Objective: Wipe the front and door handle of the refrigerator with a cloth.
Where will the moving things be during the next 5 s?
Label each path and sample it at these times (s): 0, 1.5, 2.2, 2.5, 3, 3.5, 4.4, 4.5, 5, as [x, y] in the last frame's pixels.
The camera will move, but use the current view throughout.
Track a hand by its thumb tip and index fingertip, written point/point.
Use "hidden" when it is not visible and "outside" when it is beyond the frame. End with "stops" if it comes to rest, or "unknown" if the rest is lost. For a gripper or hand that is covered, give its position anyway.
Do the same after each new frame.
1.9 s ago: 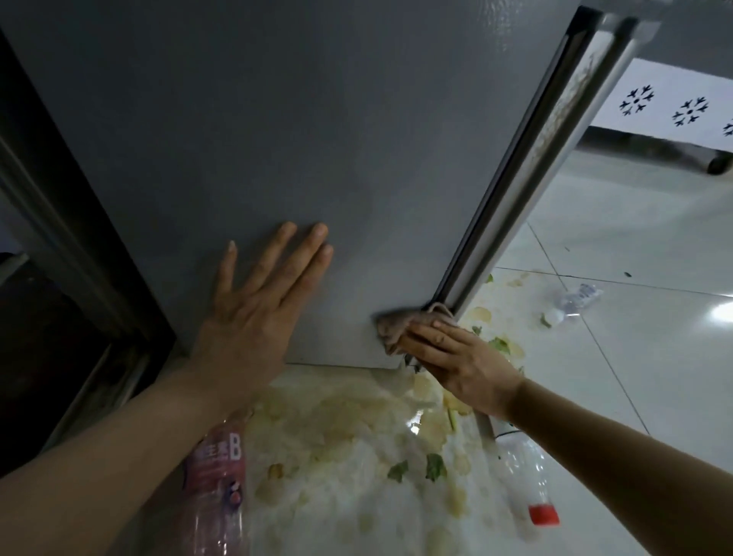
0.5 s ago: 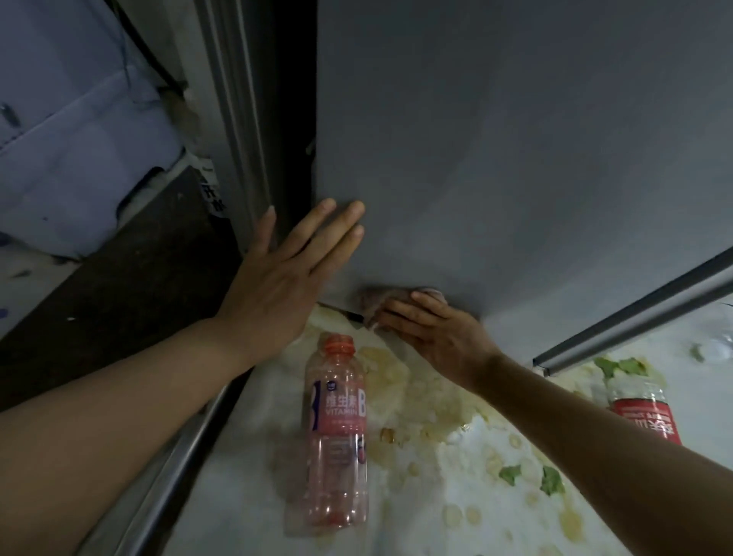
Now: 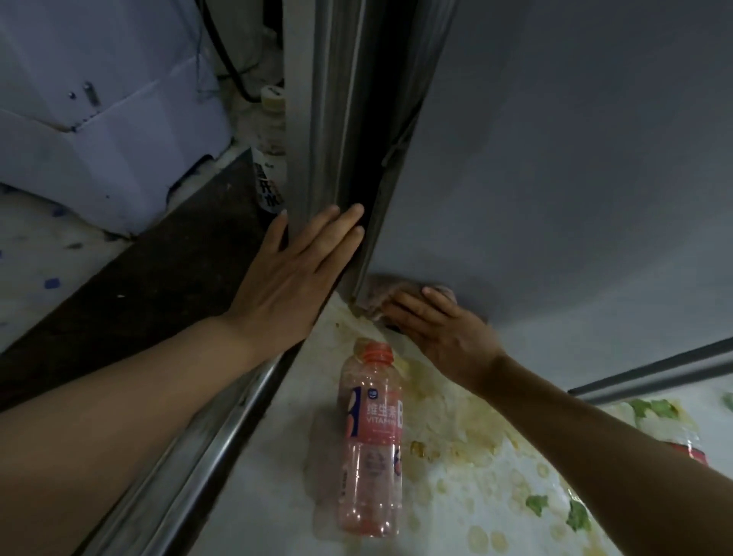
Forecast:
brown cleaning cloth: [395, 295] [497, 362] [494, 364] [561, 387] [664, 417] [599, 405] [600, 399] [598, 398] [662, 381]
left hand: [318, 291]/[354, 222] [337, 317]/[400, 270] [440, 344]/[482, 319] [475, 344]/[522, 326] [510, 368]/[565, 337] [547, 378]/[596, 355] [585, 355]/[636, 338] [571, 350]/[638, 336] [649, 357]/[698, 331]
right hand: [431, 336]/[384, 312] [561, 410]/[495, 376] [537, 404]/[493, 387] [606, 424]/[544, 399] [670, 441]/[655, 421] [586, 432]/[598, 404] [587, 401]/[612, 394] [578, 399]/[608, 391] [632, 382]/[671, 374]

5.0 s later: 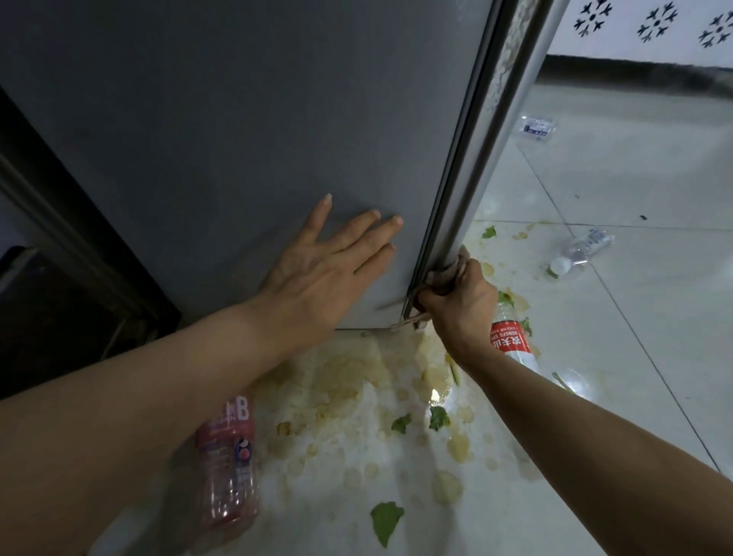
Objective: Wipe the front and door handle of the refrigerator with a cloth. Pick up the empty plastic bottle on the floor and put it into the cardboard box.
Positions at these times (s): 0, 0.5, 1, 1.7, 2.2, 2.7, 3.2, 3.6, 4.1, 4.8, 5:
brown cleaning cloth: [441, 281] [537, 59] outside hidden hidden hidden hidden hidden hidden outside outside
left hand: [347, 271]/[391, 235] [380, 99]/outside outside unknown
right hand: [421, 292]/[446, 273] [490, 101]/[531, 72] outside unknown

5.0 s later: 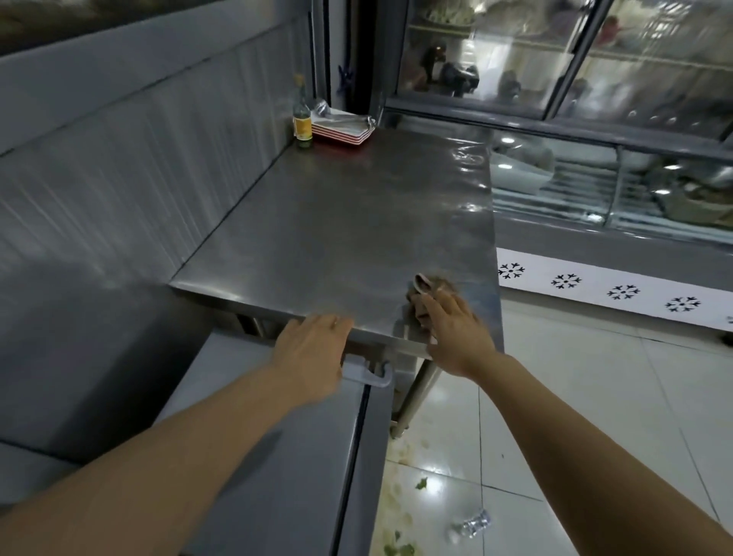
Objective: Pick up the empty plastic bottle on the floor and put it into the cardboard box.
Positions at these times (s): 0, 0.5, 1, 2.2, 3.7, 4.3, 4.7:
brown cleaning cloth: [427, 299] [432, 319] [432, 319] hidden hidden hidden hidden
left hand: [341, 356]/[352, 317] [216, 518]/[248, 434] outside outside outside outside outside
right hand: [427, 344]/[420, 293] [341, 527]/[339, 427] outside outside outside outside outside

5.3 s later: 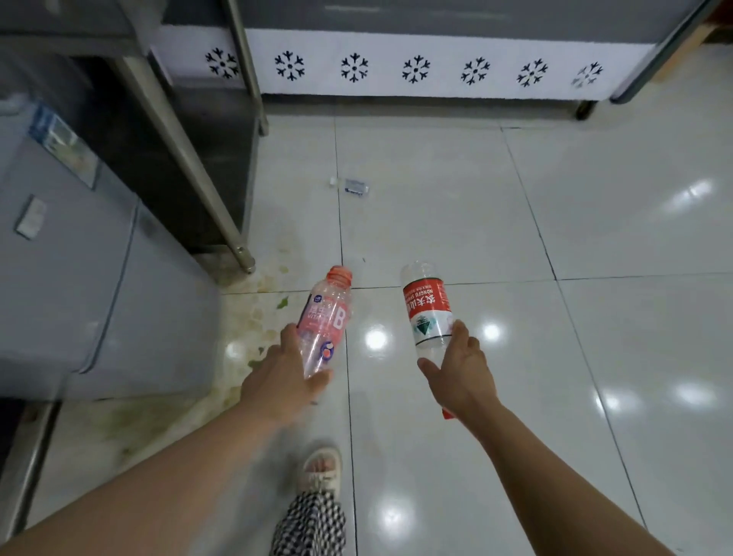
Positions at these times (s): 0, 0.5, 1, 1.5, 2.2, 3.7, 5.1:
pink vitamin drink bottle: [324, 323] [339, 212] [367, 159] [350, 159] [344, 200] [350, 200] [350, 200]
water bottle with red label and cap: [432, 324] [415, 190] [422, 133] [389, 124] [366, 174] stops
small clear bottle with blue label: [332, 320] [332, 320] [332, 320] [332, 320] [332, 320] [332, 320] [346, 268]
left hand: [330, 367]/[299, 330] [353, 233]/[321, 217] [389, 164]/[357, 167] [369, 158]/[345, 168] [362, 199]/[341, 207] [370, 278]/[345, 276] [351, 276]/[331, 265]
right hand: [420, 357]/[457, 321] [412, 216]/[433, 194] [422, 151]/[433, 135] [393, 138]/[398, 126] [374, 182]/[371, 169] [382, 223]/[361, 225] [380, 238]/[364, 229]

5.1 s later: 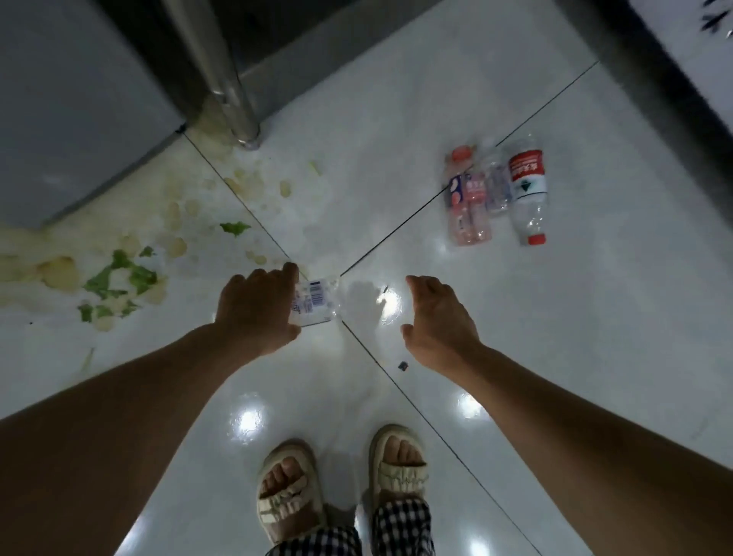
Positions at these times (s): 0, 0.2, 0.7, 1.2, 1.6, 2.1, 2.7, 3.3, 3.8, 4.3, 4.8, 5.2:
pink vitamin drink bottle: [466, 196] [466, 196] [466, 196] [468, 194] [463, 194] [584, 146] hidden hidden hidden hidden hidden hidden
small clear bottle with blue label: [307, 300] [358, 267] [449, 206] [420, 214] [409, 218] [501, 154] hidden hidden hidden hidden hidden hidden
left hand: [301, 321]/[292, 271] [349, 290]/[337, 232] [455, 230]/[432, 184] [427, 229]/[407, 201] [414, 233]/[398, 203] [502, 176]/[487, 120] unknown
right hand: [408, 319]/[406, 276] [482, 301]/[488, 252] [546, 249]/[558, 209] [473, 224]/[499, 210] [455, 228]/[487, 215] [593, 196]/[634, 182] unknown

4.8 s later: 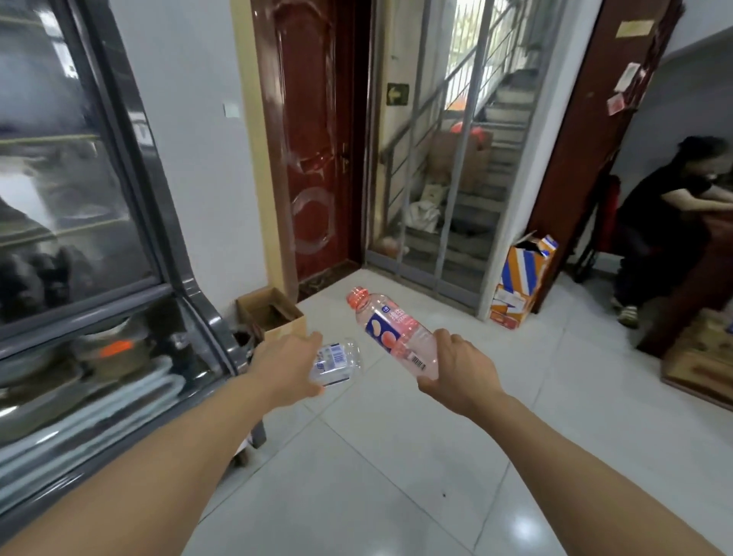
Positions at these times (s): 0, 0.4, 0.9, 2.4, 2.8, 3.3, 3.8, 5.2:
pink vitamin drink bottle: [394, 332] [400, 272] [382, 243] [285, 226] [263, 239] [266, 271] [267, 317] [269, 261]
small clear bottle with blue label: [330, 363] [357, 290] [347, 256] [281, 228] [266, 239] [277, 269] [280, 319] [279, 273]
left hand: [324, 378]/[321, 336] [357, 299]/[349, 279] [347, 262]/[336, 248] [284, 234]/[270, 231] [270, 244]/[258, 244] [279, 265]/[272, 271] [283, 315]/[274, 321] [257, 251]/[245, 252]
right hand: [416, 375]/[432, 339] [422, 291]/[429, 268] [401, 249]/[403, 234] [300, 220]/[294, 215] [274, 230]/[266, 227] [272, 258]/[262, 260] [273, 305]/[262, 308] [255, 243]/[240, 245]

